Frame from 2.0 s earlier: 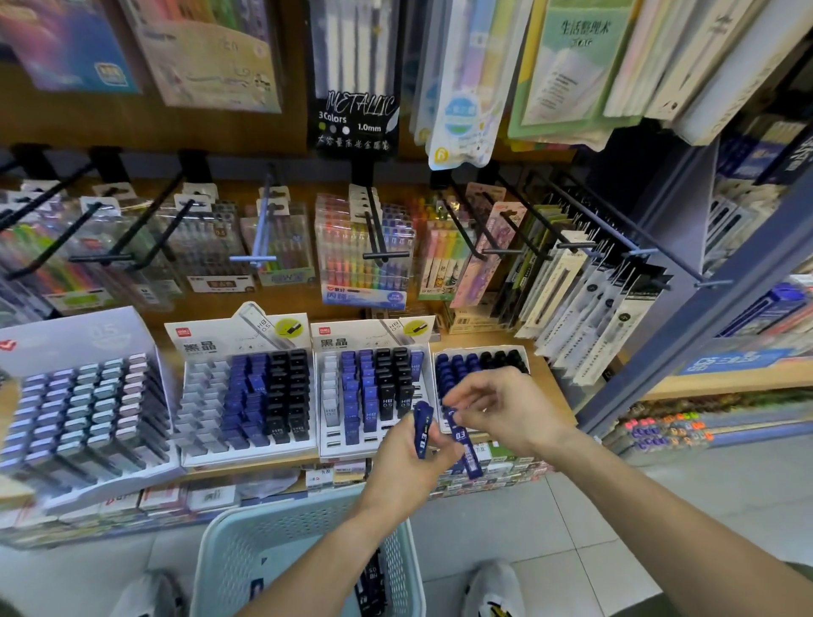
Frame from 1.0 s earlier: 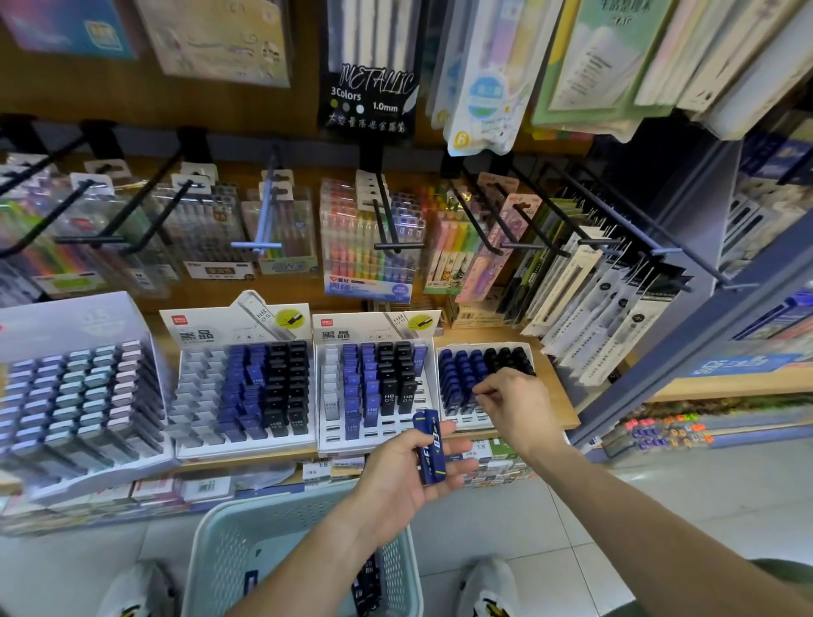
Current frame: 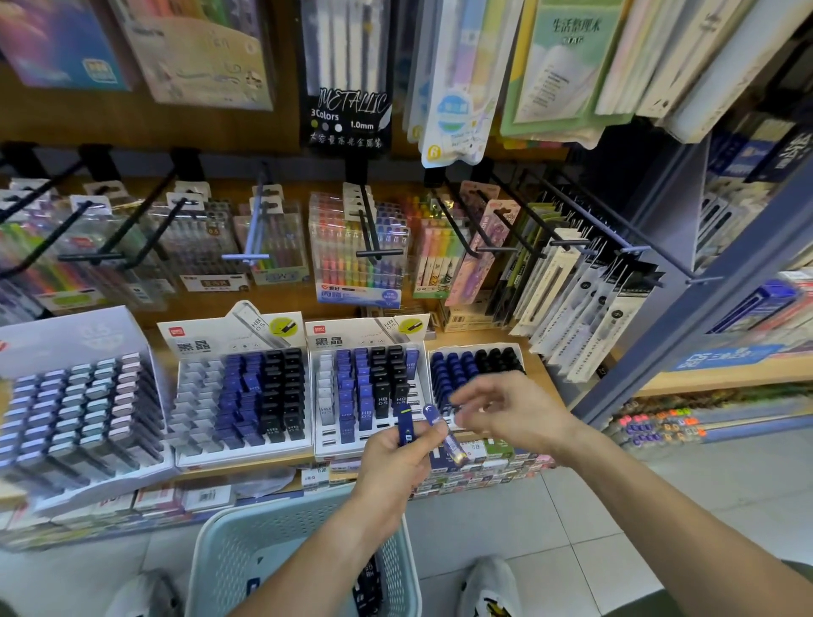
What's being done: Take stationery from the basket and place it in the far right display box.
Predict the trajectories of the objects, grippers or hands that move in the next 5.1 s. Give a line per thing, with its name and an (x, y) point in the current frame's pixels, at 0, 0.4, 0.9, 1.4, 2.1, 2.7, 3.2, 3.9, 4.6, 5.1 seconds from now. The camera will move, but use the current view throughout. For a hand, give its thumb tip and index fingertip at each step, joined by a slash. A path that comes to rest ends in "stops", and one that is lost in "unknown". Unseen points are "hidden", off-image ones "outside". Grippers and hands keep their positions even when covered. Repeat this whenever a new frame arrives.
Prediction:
blue pencil lead case: (445, 436) (456, 447) (478, 397) (477, 399) hidden hidden hidden hidden hidden hidden
blue pencil lead case: (405, 429) (415, 431) (419, 442) (431, 437) (438, 431) (452, 410) stops
blue HB lead case: hidden hidden hidden hidden hidden hidden hidden (299, 605) (299, 605) (295, 585)
blue pencil lead case: (253, 589) (253, 589) (253, 589) (253, 589) (253, 589) (253, 589) (253, 589) (251, 580) (250, 574) (262, 555)
left hand: (448, 427)/(439, 434) (459, 437)/(453, 434) (422, 433)/(445, 430) (440, 441)/(447, 429) (444, 450)/(434, 428) (447, 459)/(437, 413) (453, 466)/(442, 413) (309, 575)/(304, 545) (272, 614)/(261, 572) (284, 601)/(282, 560)
right hand: (456, 423)/(450, 410) (450, 425)/(442, 412) (485, 397)/(475, 387) (484, 394)/(483, 396) (446, 401)/(445, 385) (459, 404)/(453, 396) (459, 412)/(454, 404) (375, 577)/(372, 559) (324, 606)/(305, 573) (328, 597)/(314, 566)

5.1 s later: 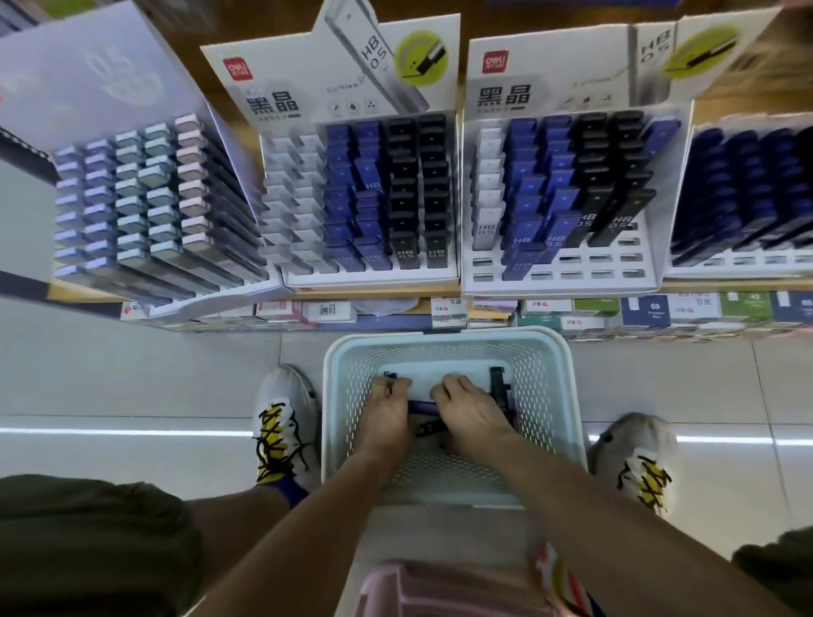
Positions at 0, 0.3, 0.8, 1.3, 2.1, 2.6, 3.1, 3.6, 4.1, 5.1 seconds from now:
blue HB lead case: (423, 408) (435, 406) (457, 374) (450, 422) (461, 380) (484, 361) (694, 281) (634, 246) (562, 259) hidden
blue pencil lead case: (390, 380) (396, 377) (416, 381) (424, 393) (433, 379) (471, 493) (610, 480) (587, 377) (559, 352) outside
blue pencil lead case: hidden hidden hidden hidden (443, 389) (460, 374) (486, 352) (528, 316) (496, 287) (585, 296)
black pencil lead case: (431, 429) (431, 429) (425, 408) (422, 407) (435, 406) (443, 376) (496, 347) (505, 340) (488, 324) (550, 310)
left hand: (413, 419)/(408, 381) (423, 435)/(411, 391) (412, 407)/(411, 365) (405, 406)/(409, 386) (436, 399)/(451, 390) (470, 360)/(491, 380) (549, 314)/(560, 330) (539, 314)/(541, 321) (529, 301)/(534, 303) (645, 294)/(626, 290)
right hand: (457, 423)/(440, 392) (450, 425)/(447, 392) (464, 385)/(468, 370) (479, 427)/(473, 414) (440, 404)/(446, 404) (509, 366)/(508, 404) (692, 287)/(711, 231) (649, 240)/(641, 217) (575, 252)/(566, 234) (730, 330)/(731, 297)

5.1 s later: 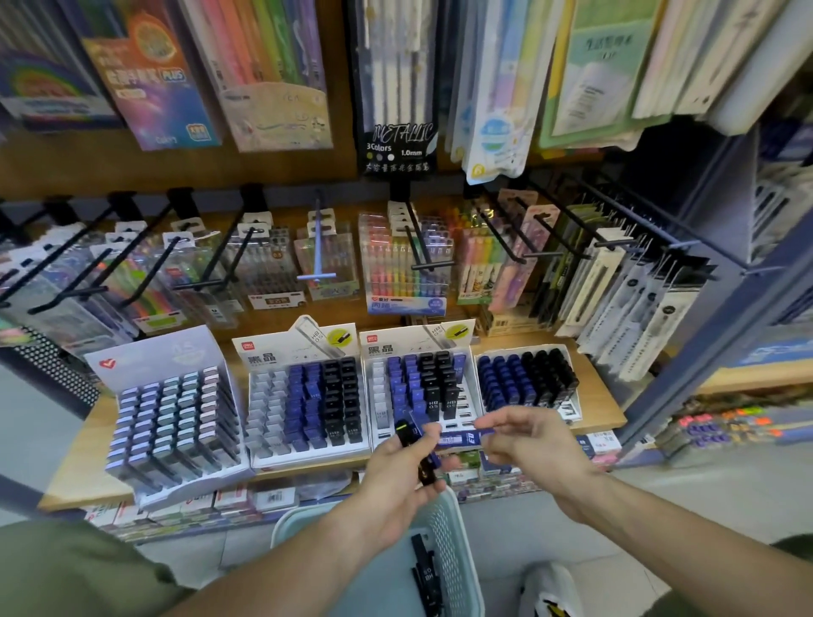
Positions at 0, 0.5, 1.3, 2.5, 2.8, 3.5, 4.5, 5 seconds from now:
blue pencil lead case: (460, 439) (491, 427) (525, 405) hidden hidden hidden hidden hidden
blue pencil lead case: (420, 439) (453, 437) (487, 435) (542, 397) (537, 404) (533, 406) hidden hidden
black pencil lead case: (417, 454) (448, 456) (478, 452) (487, 440) (483, 442) (494, 436) (528, 424) (574, 381)
left hand: (443, 434)/(440, 434) (478, 440)/(476, 441) (492, 448)/(506, 437) (508, 445)/(517, 438) (494, 443)/(504, 440) (504, 445)/(497, 432) (530, 436)/(526, 416) (493, 443)/(517, 386)
right hand: (485, 447)/(477, 431) (504, 416)/(507, 393) (536, 405)/(522, 395) (551, 387)/(550, 370) (548, 404)/(539, 393) (545, 407)/(538, 397) (539, 407)/(537, 390) (596, 369)/(587, 359)

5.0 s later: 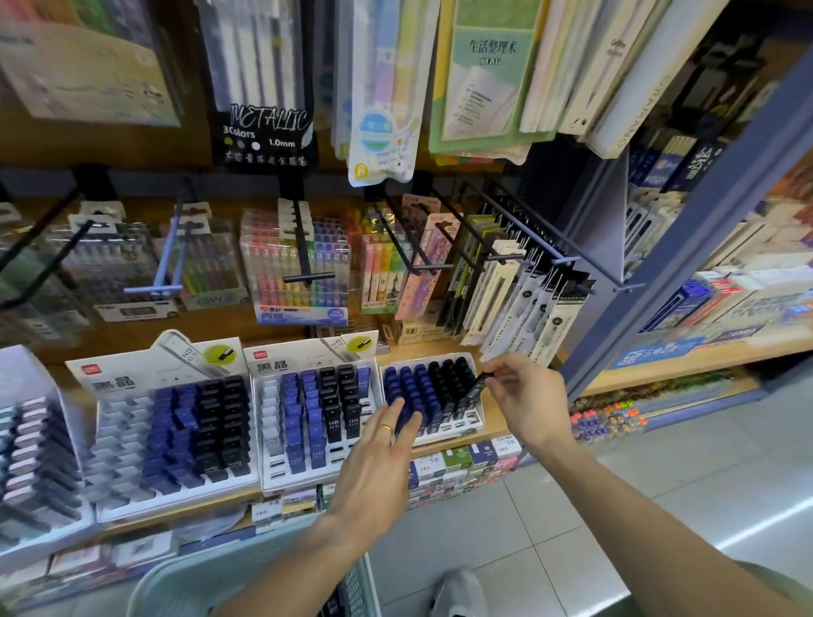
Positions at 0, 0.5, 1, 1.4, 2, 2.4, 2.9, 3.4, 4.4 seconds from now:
black pencil lead case: hidden hidden hidden hidden hidden hidden hidden (335, 585) (317, 602)
black HB lead case: hidden hidden hidden hidden hidden (325, 585) (325, 585) (318, 587) (297, 604)
left hand: (394, 464)/(418, 401) (391, 470)/(412, 405) (388, 468)/(410, 401) (392, 473)/(409, 404) (397, 477)/(410, 405) (388, 493)/(406, 440) outside/(283, 616) (318, 615)/outside outside
right hand: (493, 379)/(485, 370) (488, 398)/(474, 389) (486, 404)/(475, 397) (485, 402)/(476, 394) (491, 403)/(478, 395) (496, 427)/(485, 420) outside/(337, 616) outside/(321, 616) outside

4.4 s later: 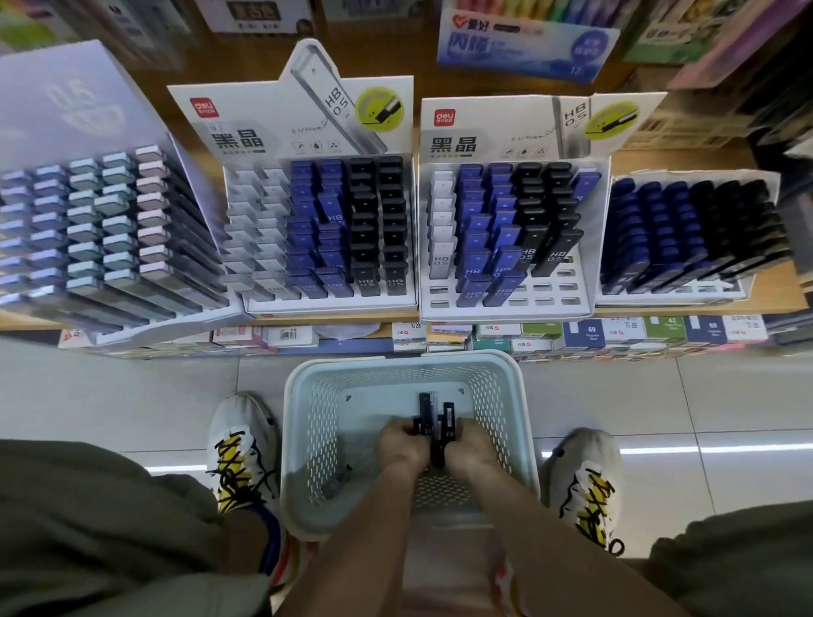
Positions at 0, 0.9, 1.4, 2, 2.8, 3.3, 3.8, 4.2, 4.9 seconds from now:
black pencil lead case: (448, 422) (434, 442) (430, 453) (501, 367) (588, 269) (607, 290) (799, 190) (790, 250) (728, 273)
black pencil lead case: hidden hidden hidden hidden (523, 335) (555, 308) (624, 284) (675, 309) (670, 328)
white HB lead case: hidden hidden (414, 392) (479, 267) (481, 245) (519, 229) (604, 210) (656, 248) (650, 276)
black HB lead case: (426, 415) (417, 402) (402, 397) (435, 256) (453, 262) (482, 239) (558, 223) (612, 250) (613, 278)
black pencil lead case: hidden hidden hidden hidden (489, 368) (515, 361) (571, 336) (634, 346) (629, 369)
left hand: (429, 442)/(425, 430) (418, 430)/(427, 419) (430, 407)/(432, 414) (493, 307)/(500, 310) (547, 306)/(527, 284) (582, 291)/(574, 265) (651, 277)/(629, 257) (693, 297)/(665, 289) (683, 323)/(673, 313)
right hand: (436, 446)/(433, 438) (425, 441)/(430, 426) (412, 427)/(423, 412) (503, 365)/(521, 331) (632, 306)/(618, 242) (638, 307)/(620, 258) outside outside (750, 276)/(748, 258)

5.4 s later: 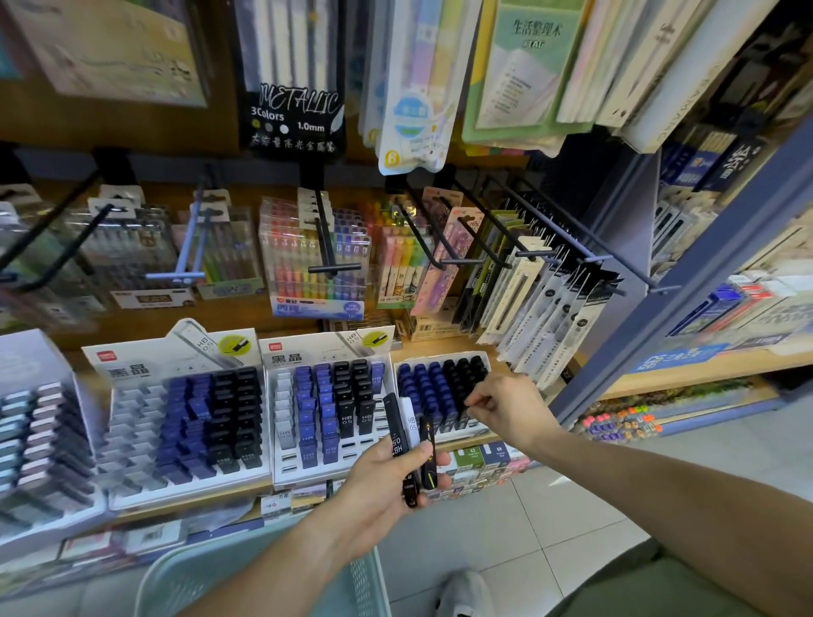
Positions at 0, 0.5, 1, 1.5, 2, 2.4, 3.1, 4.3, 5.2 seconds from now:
black pencil lead case: (428, 455) (437, 451) (422, 437) (450, 453) (491, 405) (483, 410) hidden hidden hidden
white HB lead case: (409, 424) (413, 422) (377, 407) (415, 414) (421, 417) (426, 422) (418, 436) (274, 443) (276, 446)
black HB lead case: (396, 427) (400, 429) (366, 416) (399, 418) (406, 420) (410, 422) (398, 433) (240, 468) (258, 461)
black pencil lead case: (410, 490) (414, 492) (392, 471) (404, 474) (414, 477) (413, 476) (399, 488) (252, 521) (244, 504)
left hand: (432, 449)/(431, 445) (438, 447)/(439, 438) (414, 429)/(404, 424) (431, 440)/(432, 433) (441, 438)/(440, 433) (432, 443)/(447, 438) (422, 454)/(433, 448) (254, 485)/(265, 485) (267, 478)/(263, 480)
right hand: (473, 411)/(467, 402) (435, 434)/(432, 415) (431, 469)/(429, 460) (443, 421)/(437, 396) (501, 411)/(490, 406) (492, 415)/(484, 410) (424, 425)/(421, 396) (275, 425)/(268, 419) (256, 419)/(271, 419)

